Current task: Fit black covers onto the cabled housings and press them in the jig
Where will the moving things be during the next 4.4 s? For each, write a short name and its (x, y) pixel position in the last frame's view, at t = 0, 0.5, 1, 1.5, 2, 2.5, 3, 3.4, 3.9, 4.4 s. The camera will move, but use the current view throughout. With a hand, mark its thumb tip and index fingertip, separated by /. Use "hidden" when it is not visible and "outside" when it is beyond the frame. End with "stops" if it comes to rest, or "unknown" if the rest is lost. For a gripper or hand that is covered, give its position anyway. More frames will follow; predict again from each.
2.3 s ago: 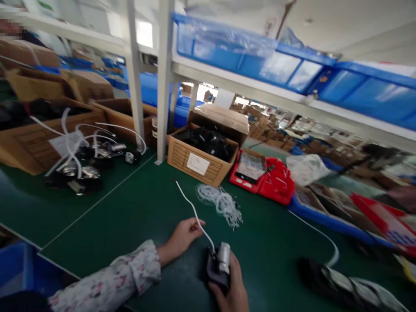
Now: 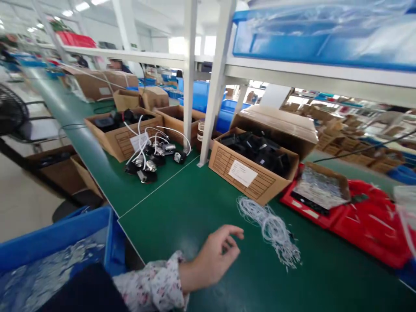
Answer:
bundle of clear rubber sealing rings: (263, 221) (263, 221) (258, 213) (248, 207) (255, 211) (253, 218) (254, 211) (252, 217) (249, 212) (250, 216)
left hand: (238, 252)/(243, 236) (171, 183)/(171, 178) (247, 213)/(259, 208) (241, 199)/(242, 204) (244, 198)/(247, 197) (243, 219)/(257, 210) (251, 196)/(254, 198) (254, 207)/(255, 206) (244, 206)/(254, 194) (253, 203)/(257, 199)

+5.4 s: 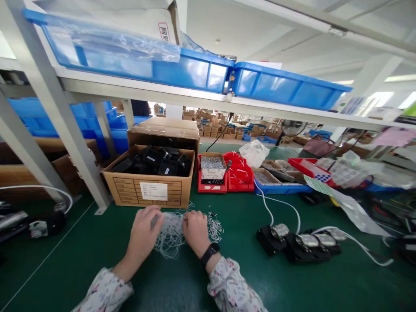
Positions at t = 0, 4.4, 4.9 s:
right hand: (187, 220)/(185, 222) (272, 269)/(236, 285) unknown

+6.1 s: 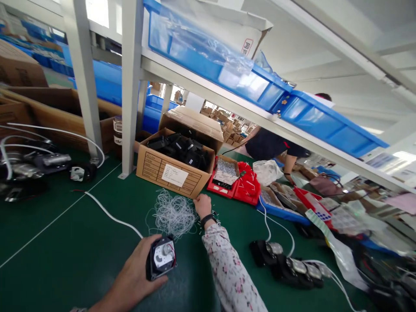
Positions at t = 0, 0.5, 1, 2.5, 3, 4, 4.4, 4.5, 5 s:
black housing with metal valve and white cable: (162, 257) (162, 253) (160, 253) (182, 264) (182, 266) (183, 268) (185, 271) (186, 271) (187, 264)
single clear rubber sealing ring: hidden (212, 193) (212, 294) (187, 259) (185, 255) (186, 256) (185, 258) (186, 258) hidden
left hand: (159, 274)/(161, 239) (160, 269)/(157, 235) (164, 267)/(156, 237) (186, 293)/(183, 244) (180, 290)/(180, 238) (179, 291)/(182, 251) (179, 272)/(182, 247) (179, 257)/(183, 250) (176, 270)/(185, 240)
right hand: (196, 200)/(197, 202) (214, 187)/(216, 190) (239, 270)/(238, 265) (194, 258)/(196, 260) (192, 247)/(193, 251) (191, 247)/(190, 252) (197, 258)/(191, 261) (198, 261)/(192, 260) (197, 269)/(198, 246)

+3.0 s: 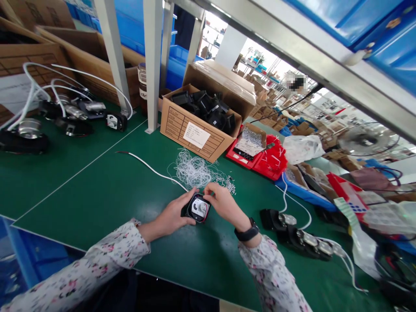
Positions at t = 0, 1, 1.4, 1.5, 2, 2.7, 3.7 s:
left hand: (194, 223)/(197, 188) (193, 224)/(198, 197) (194, 210)/(199, 195) (196, 200)/(199, 197) (192, 209)/(202, 190) (191, 213)/(200, 189) (195, 214)/(199, 187)
right hand: (207, 196)/(208, 199) (207, 197)/(205, 200) (212, 206)/(205, 207) (212, 208)/(206, 207) (211, 213)/(212, 198) (212, 206)/(210, 193) (207, 222)/(213, 195)

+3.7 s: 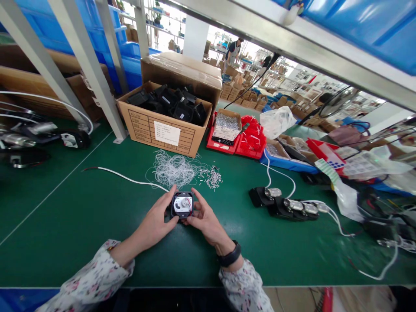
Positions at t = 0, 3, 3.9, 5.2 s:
black housing with metal valve and white cable: (183, 205) (171, 216) (173, 215) (207, 232)
black plastic cover: hidden (179, 208) (171, 224) (207, 247)
left hand: (177, 215)/(176, 186) (176, 241)/(176, 199) (169, 231)/(167, 211) (205, 185)/(204, 184)
right hand: (186, 221)/(193, 190) (179, 220)/(177, 213) (168, 243)/(177, 217) (220, 190)/(221, 189)

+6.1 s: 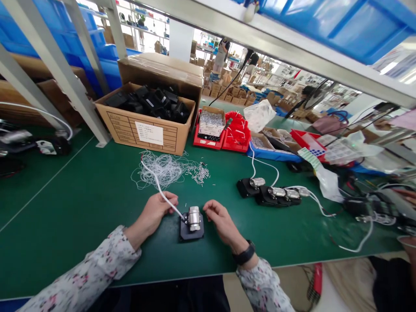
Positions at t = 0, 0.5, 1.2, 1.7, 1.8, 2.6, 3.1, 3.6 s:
left hand: (179, 201)/(176, 200) (169, 204)/(167, 204) (178, 209)/(178, 205) (180, 215)/(185, 216) (180, 217)/(187, 215) (201, 184)/(202, 185) (188, 183)/(189, 187) (165, 201)/(162, 206)
right hand: (206, 211)/(204, 210) (205, 216)/(202, 218) (215, 204)/(211, 204) (208, 238)/(205, 239) (208, 239)/(203, 238) (206, 254)/(208, 234) (190, 244)/(197, 211) (190, 241)/(198, 212)

